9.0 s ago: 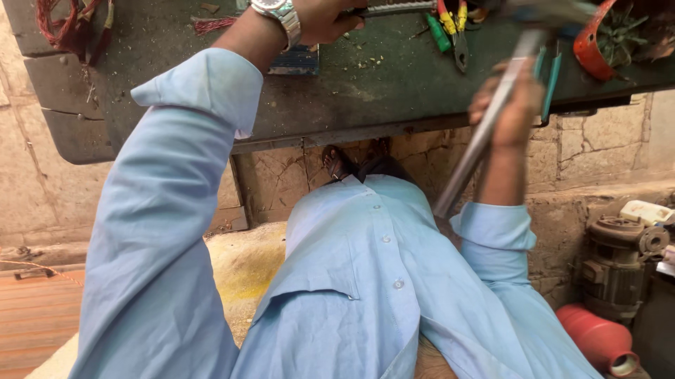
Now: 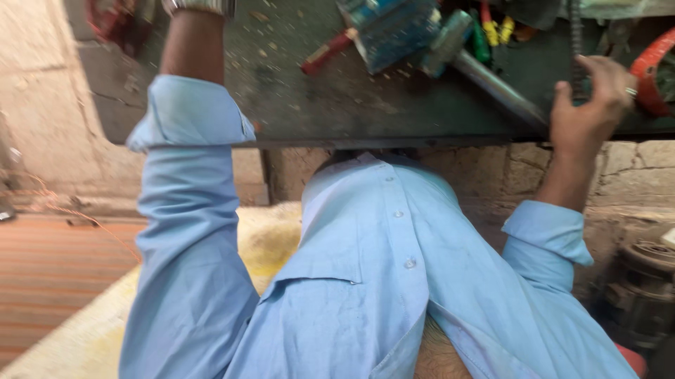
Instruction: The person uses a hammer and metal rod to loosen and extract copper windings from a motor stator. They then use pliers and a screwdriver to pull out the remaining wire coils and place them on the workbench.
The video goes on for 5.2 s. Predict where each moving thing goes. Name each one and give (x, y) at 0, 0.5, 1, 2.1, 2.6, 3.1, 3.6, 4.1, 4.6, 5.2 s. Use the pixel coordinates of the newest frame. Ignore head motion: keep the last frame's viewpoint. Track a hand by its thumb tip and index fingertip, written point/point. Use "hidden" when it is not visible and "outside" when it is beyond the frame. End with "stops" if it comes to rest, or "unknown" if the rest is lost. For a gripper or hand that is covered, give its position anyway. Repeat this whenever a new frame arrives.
ribbed metal rod: (576, 37) outside stops
blue finned motor stator: (388, 26) (388, 26) (388, 26) (414, 21) outside outside outside (409, 5) (374, 53) (367, 68)
red and yellow handled pliers: (496, 29) (496, 29) (496, 29) outside (578, 137) (657, 92) (558, 102) (558, 127) (495, 107) (460, 76)
copper wire coil with cream sleeves: (329, 51) (329, 51) (329, 51) (355, 65) outside outside outside outside (391, 48) (385, 63)
right hand: (568, 93)/(581, 69) (523, 57)/(552, 38) (538, 62)/(560, 40) (671, 60)/outside (529, 125)/(530, 94) (551, 120)/(571, 86) (510, 129)/(529, 87) (511, 133)/(513, 106) (470, 116)/(461, 85) (459, 84)/(441, 58)

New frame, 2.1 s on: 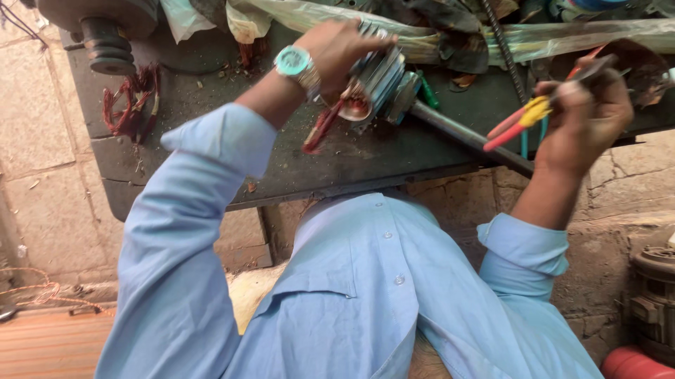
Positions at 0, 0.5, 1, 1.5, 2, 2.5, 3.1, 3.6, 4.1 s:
blue finned motor stator: (369, 82) (377, 39) (372, 26) (372, 26) (348, 72) (325, 110) (324, 122) (331, 119) (334, 126)
red and yellow handled pliers: (540, 107) (491, 152) (528, 108) (451, 125) (459, 144) (415, 136) (375, 116) (362, 120) (350, 126)
copper wire coil with cream sleeves: (327, 122) (360, 58) (366, 43) (366, 43) (371, 44) (337, 104) (337, 116) (349, 101) (356, 104)
left hand: (343, 71)/(396, 37) (368, 17)/(357, 20) (336, 100)/(331, 98) (395, 101)/(319, 45) (359, 114)/(284, 36) (323, 158)/(260, 76) (320, 163)/(283, 91) (334, 166)/(293, 93) (356, 160)/(306, 100)
right hand: (570, 85)/(580, 68) (481, 152)/(479, 127) (497, 145)/(509, 116) (463, 157)/(473, 121) (465, 161)/(464, 138) (425, 150)/(411, 126) (408, 126)/(387, 107) (409, 121)/(401, 104) (418, 136)/(415, 120)

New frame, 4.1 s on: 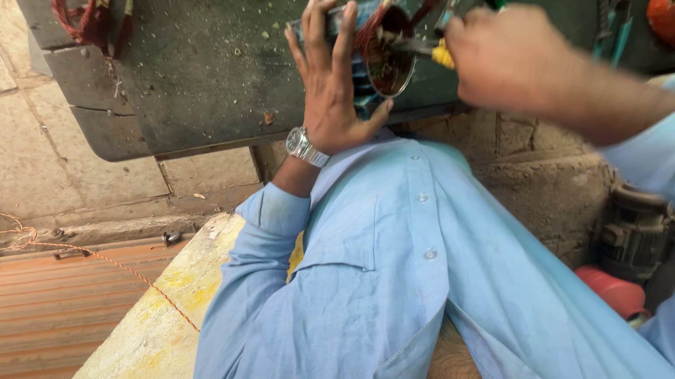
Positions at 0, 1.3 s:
copper wire coil with cream sleeves: (392, 21) (419, 25)
left hand: (394, 98)/(341, 15) (353, 46)/(345, 25)
right hand: (471, 64)/(469, 42) (465, 67)/(462, 58)

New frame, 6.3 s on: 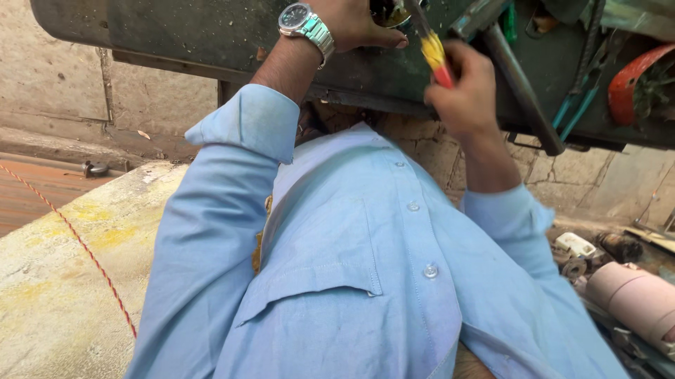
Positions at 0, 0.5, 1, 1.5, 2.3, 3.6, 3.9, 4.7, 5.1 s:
blue finned motor stator: (386, 8) outside outside stops
red and yellow handled pliers: (432, 48) (550, 39) (509, 87) (522, 107) hidden (594, 38) stops
copper wire coil with cream sleeves: hidden hidden outside outside (578, 76) (506, 32) (464, 28) (511, 41) (507, 57)
left hand: (400, 45)/(381, 1) (424, 30)/outside (493, 35)/(471, 30) (473, 10)/(458, 18) (493, 93)/(474, 91) (490, 92)/(457, 78) (493, 131)/(448, 107) (417, 2)/(452, 2) (432, 38)/(431, 79)
right hand: (430, 90)/(428, 66) (517, 92)/(514, 52) (487, 124)/(485, 85) (524, 138)/(506, 112) (615, 41)/(581, 23) outside outside outside outside

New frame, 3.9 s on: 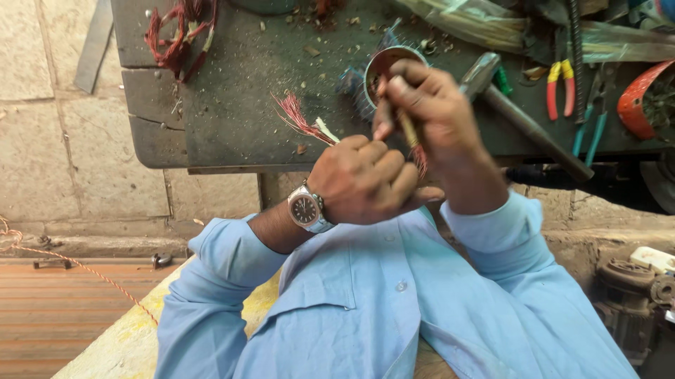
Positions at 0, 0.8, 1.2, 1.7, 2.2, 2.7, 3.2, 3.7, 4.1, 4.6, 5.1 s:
blue finned motor stator: (388, 78) (388, 78) (388, 78) (388, 78) (388, 78) (388, 78) (388, 78) (388, 78) (388, 78) (388, 78) (298, 86)
copper wire coil with cream sleeves: (374, 135) (395, 144) (416, 142) (380, 116) (323, 124) (264, 125) (238, 122) (240, 108) (194, 128) (106, 135) (106, 135)
left hand: (426, 190)/(389, 179) (327, 139)/(360, 123) (368, 135)/(380, 158) (371, 138)/(373, 134) (313, 135)/(315, 123) (254, 130)/(258, 125) (254, 123)/(264, 111) (267, 141)/(241, 107) (178, 150)/(180, 104) (177, 121)/(171, 129) (299, 113)/(299, 101)
right hand: (394, 82)/(384, 93) (451, 68)/(434, 80) (465, 52)/(445, 64) (404, 71)/(395, 77) (344, 95)/(324, 92) (269, 106)/(267, 103) (228, 118)/(225, 112) (251, 98)/(249, 93) (256, 109)/(255, 103) (392, 141)/(401, 127) (404, 137)/(404, 125)

